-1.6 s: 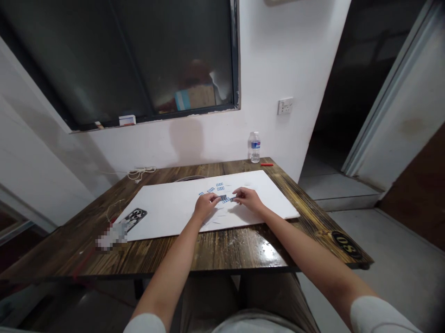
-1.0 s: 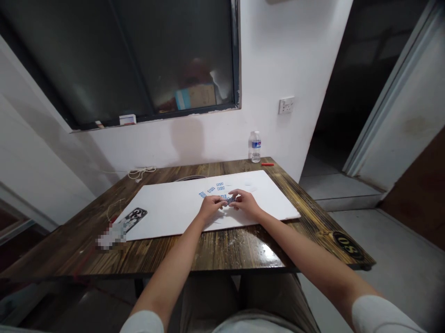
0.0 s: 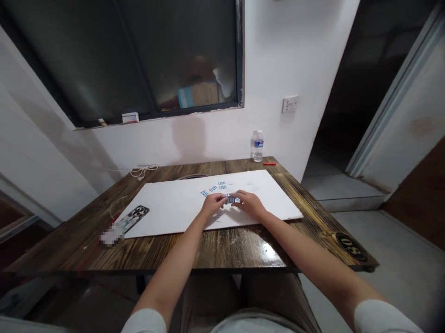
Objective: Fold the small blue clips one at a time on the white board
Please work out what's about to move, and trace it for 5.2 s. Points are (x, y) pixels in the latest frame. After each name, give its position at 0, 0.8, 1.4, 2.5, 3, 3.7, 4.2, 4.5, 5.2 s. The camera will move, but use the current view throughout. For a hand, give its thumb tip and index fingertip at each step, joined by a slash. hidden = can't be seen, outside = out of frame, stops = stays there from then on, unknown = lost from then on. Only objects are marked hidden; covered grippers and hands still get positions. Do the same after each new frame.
stack of small blue clips: (232, 199) (229, 198) (230, 198) (224, 194) (224, 194) (222, 193) (224, 193) (225, 194) (219, 191)
left hand: (228, 199)/(228, 201) (230, 200)/(228, 195) (229, 200)/(228, 195) (222, 194)/(219, 194) (222, 195)/(219, 194) (221, 194)/(217, 195) (224, 195)/(220, 196) (225, 197)/(222, 198) (218, 191)/(215, 193)
right hand: (234, 204)/(228, 196) (232, 202)/(229, 197) (231, 203)/(231, 202) (242, 200)/(236, 196) (243, 201)/(236, 195) (238, 198)/(238, 200) (225, 191)/(230, 194) (225, 196)/(233, 198) (231, 199)/(229, 195)

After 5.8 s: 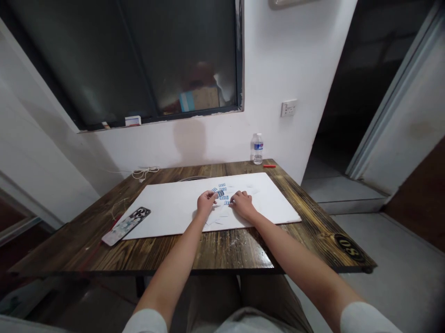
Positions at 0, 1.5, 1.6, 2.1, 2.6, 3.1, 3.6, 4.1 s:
stack of small blue clips: (220, 193) (221, 191) (221, 192) (221, 192) (227, 194) (229, 200) stops
left hand: (218, 193)/(216, 195) (218, 191)/(216, 193) (218, 192)/(216, 193) (219, 193)/(217, 195) (227, 197)/(222, 199) (229, 204)/(228, 202) stops
right hand: (230, 204)/(231, 202) (230, 203)/(229, 203) (231, 205)/(230, 204) (232, 203)/(229, 203) (230, 193)/(232, 193) (232, 202)/(231, 201) stops

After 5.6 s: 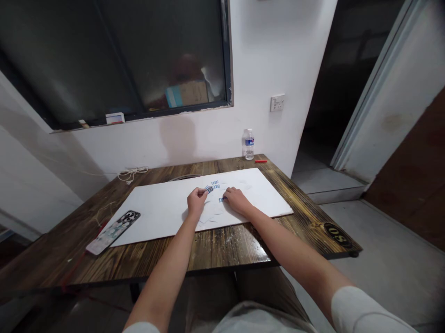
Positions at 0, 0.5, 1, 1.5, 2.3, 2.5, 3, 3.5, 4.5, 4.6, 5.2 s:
stack of small blue clips: (210, 190) (211, 191) (212, 191) (215, 192) (221, 196) stops
small blue clip: (197, 194) (197, 194) (197, 194) (197, 194) (197, 194) (197, 194) (197, 194) (199, 197) (218, 199) hidden hidden
left hand: (208, 192)/(206, 192) (209, 193)/(208, 193) (210, 193)/(209, 193) (213, 194)/(211, 193) (221, 197)/(220, 194) (220, 198)/(219, 194) (201, 194)/(201, 189) (201, 198)/(202, 196) (220, 200)/(217, 192) (219, 201)/(218, 193) (217, 196)/(214, 195)
right hand: (224, 200)/(224, 198) (223, 203)/(225, 199) (227, 203)/(228, 201) (224, 195)/(226, 195) (223, 196)/(222, 193) (222, 197)/(220, 194) (224, 194)/(223, 193) (224, 197)/(222, 196) (226, 194)/(224, 193) (224, 195)/(221, 194) (221, 194)/(216, 191)

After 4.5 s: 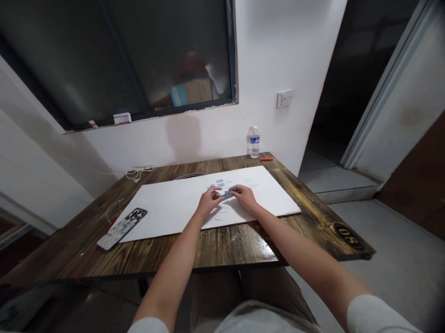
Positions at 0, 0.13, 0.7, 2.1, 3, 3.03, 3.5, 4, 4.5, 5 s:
left hand: (225, 198)/(222, 190) (224, 199)/(222, 191) (222, 194)/(219, 193) (210, 193)/(207, 186) (209, 196)/(208, 196) (209, 196)/(208, 196) (203, 193)/(205, 194) (214, 195)/(211, 191) (222, 203)/(220, 200) (220, 198)/(218, 198)
right hand: (231, 192)/(229, 191) (229, 193)/(226, 192) (226, 192)/(221, 189) (227, 197)/(224, 192) (227, 197)/(223, 194) (227, 197)/(223, 194) (227, 197)/(223, 194) (227, 197)/(224, 193) (223, 198)/(218, 196) (224, 201)/(218, 191)

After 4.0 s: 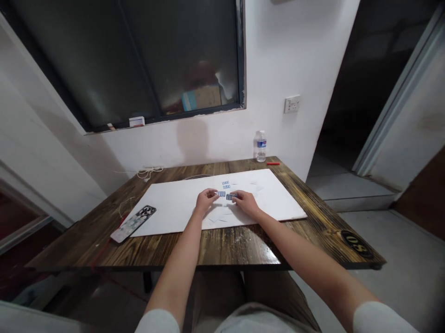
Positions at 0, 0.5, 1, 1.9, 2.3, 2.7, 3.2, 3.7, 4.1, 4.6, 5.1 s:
left hand: (220, 196)/(217, 191) (228, 203)/(225, 201) (226, 199)/(224, 199) (227, 198)/(225, 194) (227, 197)/(226, 194) (228, 199)/(228, 194) (228, 200)/(227, 195) (227, 198)/(226, 193) (229, 202)/(227, 189) (228, 200)/(227, 192) (226, 196)/(225, 191)

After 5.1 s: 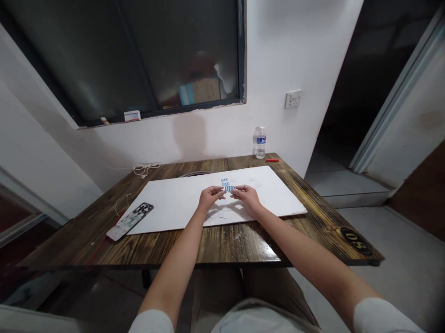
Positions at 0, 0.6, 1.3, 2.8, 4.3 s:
stack of small blue clips: (229, 189) (227, 192) (213, 186) stops
left hand: (225, 193)/(224, 188) (223, 191)/(222, 188) (212, 187)/(210, 187) (210, 189)/(209, 189) (213, 189)/(211, 190)
right hand: (232, 191)/(236, 188) (230, 193)/(234, 194) (229, 191)/(226, 184) (228, 193)/(228, 194) (227, 190)/(223, 187)

